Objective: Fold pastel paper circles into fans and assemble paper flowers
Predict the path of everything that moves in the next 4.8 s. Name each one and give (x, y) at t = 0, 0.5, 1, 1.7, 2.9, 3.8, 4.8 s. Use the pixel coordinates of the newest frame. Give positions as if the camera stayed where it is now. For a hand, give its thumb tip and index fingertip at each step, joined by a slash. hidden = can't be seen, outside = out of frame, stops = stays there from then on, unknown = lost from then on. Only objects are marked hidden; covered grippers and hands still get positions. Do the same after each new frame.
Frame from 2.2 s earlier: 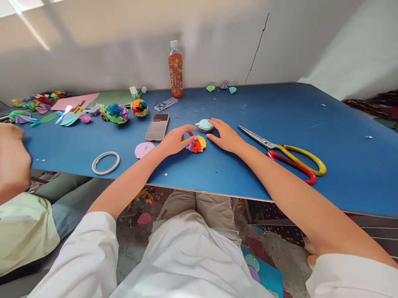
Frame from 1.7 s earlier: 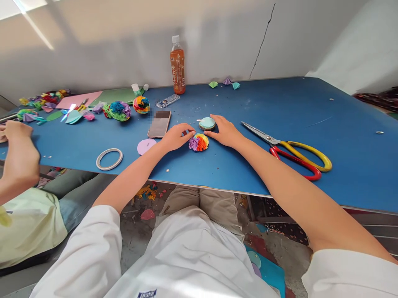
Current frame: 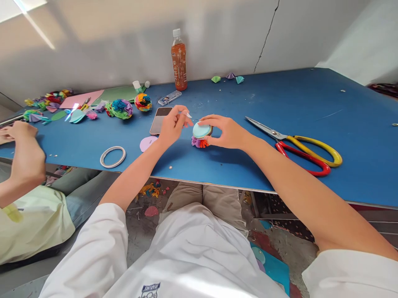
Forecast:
stack of mint paper circles: (202, 130) (217, 117) stops
multicolored pleated paper flower: (200, 142) (200, 142) (200, 142) (200, 142) (200, 142) (201, 137) (200, 126)
left hand: (187, 109)/(189, 114) (194, 112)/(190, 126) (188, 114)/(190, 124) (201, 123)/(197, 124) (199, 129)/(197, 128) (204, 146)/(205, 129) (193, 121)/(197, 119)
right hand: (204, 137)/(195, 126) (215, 123)/(216, 111) (195, 123)/(195, 126) (193, 126)/(194, 126) (222, 120)/(225, 115) (230, 107)/(230, 106) (223, 121)/(221, 120)

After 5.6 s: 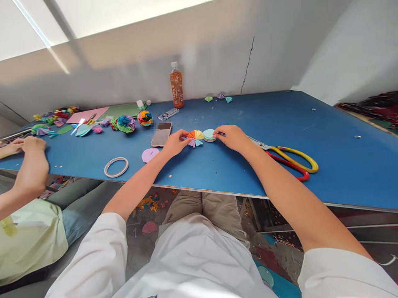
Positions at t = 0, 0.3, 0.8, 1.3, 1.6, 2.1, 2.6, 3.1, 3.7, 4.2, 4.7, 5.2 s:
light teal folded paper fan: (229, 99) (229, 99) (229, 99) (229, 99) (229, 99) (229, 99) (229, 99) (224, 102) (201, 140) (203, 138) (200, 138) (204, 136)
left hand: (191, 139)/(190, 136) (191, 138)/(191, 138) (190, 141)/(190, 139) (191, 138)/(192, 136) (191, 138)/(192, 136) (193, 138)/(191, 133) (204, 150)/(210, 146) (205, 148)/(208, 147) (213, 146)/(210, 134) (207, 143)/(206, 135) (203, 143)/(203, 133) (204, 144)/(204, 143)
right hand: (216, 134)/(212, 136) (213, 131)/(210, 131) (206, 134)/(203, 132) (215, 132)/(215, 132) (213, 136)/(216, 132) (212, 137)/(217, 136) (232, 106)/(233, 102) (223, 106)/(220, 99) (205, 146)/(198, 136) (204, 141)/(211, 138) (204, 144)/(205, 143) (204, 140)/(209, 142)

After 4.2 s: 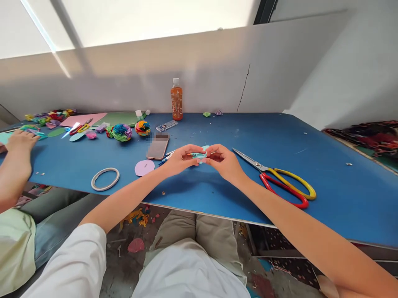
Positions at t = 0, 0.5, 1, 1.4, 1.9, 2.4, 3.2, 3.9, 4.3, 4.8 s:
light teal folded paper fan: (200, 156) (196, 155) (200, 154) (199, 155) (199, 155) (196, 155) (201, 172) (197, 171) stops
large red and yellow scissors: (270, 173) (270, 173) (270, 173) (270, 173) (270, 173) (270, 173) (265, 175) (229, 181) (214, 176) (215, 174)
left hand: (204, 160)/(203, 152) (199, 160)/(199, 150) (200, 161)/(200, 160) (200, 160)/(195, 159) (197, 158)/(198, 158) (193, 154)/(192, 155) (203, 176)/(201, 175) (200, 171)/(200, 171) stops
right hand: (200, 158)/(208, 155) (200, 162)/(201, 160) (200, 158)/(205, 159) (199, 159)/(201, 159) (202, 157)/(199, 155) (215, 146)/(213, 147) (270, 183)/(280, 187) (232, 171)/(229, 196) (214, 163)/(211, 188) (220, 159)/(208, 184)

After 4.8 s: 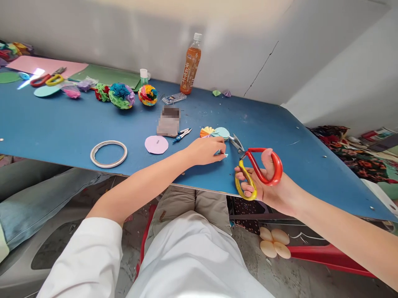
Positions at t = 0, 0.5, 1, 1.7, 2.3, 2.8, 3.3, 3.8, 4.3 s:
light teal folded paper fan: (222, 154) (222, 154) (222, 155) (223, 153) (231, 153) stops
large red and yellow scissors: (248, 160) (248, 156) (258, 156) (289, 167) (284, 167) (294, 166) (304, 165) (296, 166) (300, 154)
left hand: (224, 154)/(221, 156) (224, 155)/(221, 155) (226, 156)/(222, 155) (225, 149)/(220, 150) (230, 132)/(226, 127) (231, 140)/(230, 135) (228, 136)/(229, 136) (228, 137)/(224, 141) (231, 131)/(226, 133)
right hand: (261, 144)/(243, 169) (257, 144)/(240, 165) (246, 151)/(244, 165) (253, 159)/(253, 169) (267, 176)/(269, 164) (261, 176)/(272, 160) (265, 175)/(279, 158) (265, 176)/(279, 159) (279, 159)/(290, 153)

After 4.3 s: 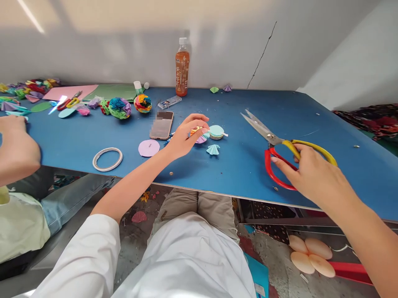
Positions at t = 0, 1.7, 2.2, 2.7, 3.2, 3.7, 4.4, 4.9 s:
large red and yellow scissors: (280, 146) (276, 150) (275, 150) (275, 150) (278, 145) (286, 144) (264, 148) (259, 148)
left hand: (207, 128)/(208, 131) (218, 158)/(222, 149) (214, 154)/(219, 150) (218, 156)/(220, 151) (223, 138)/(212, 132) (211, 136)/(223, 127) (201, 139)/(201, 132) (199, 137)/(200, 131)
right hand: (273, 153)/(292, 146) (271, 150)/(278, 149) unknown

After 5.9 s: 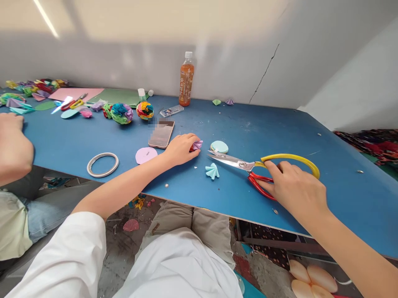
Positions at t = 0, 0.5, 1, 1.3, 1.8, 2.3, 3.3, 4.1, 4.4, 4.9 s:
multicolored pleated paper flower: (197, 145) (196, 145) (197, 144) (197, 145) (197, 145) (197, 145) (194, 142) (188, 142) (188, 142) hidden
left hand: (198, 149)/(199, 143) (198, 149)/(199, 142) (198, 149)/(200, 142) (198, 149)/(200, 142) (198, 149)/(199, 142) (198, 149)/(199, 142) (196, 146)/(197, 138) (214, 152)/(212, 153) (213, 149)/(213, 152) (227, 140)/(223, 145)
right hand: (258, 172)/(270, 165) (259, 171)/(270, 163) (257, 171)/(270, 165) (260, 172)/(272, 165) (259, 171)/(271, 164) (260, 171)/(268, 162) (262, 171)/(269, 166) (261, 170)/(268, 167) (261, 173)/(265, 166) (265, 176)/(268, 173)

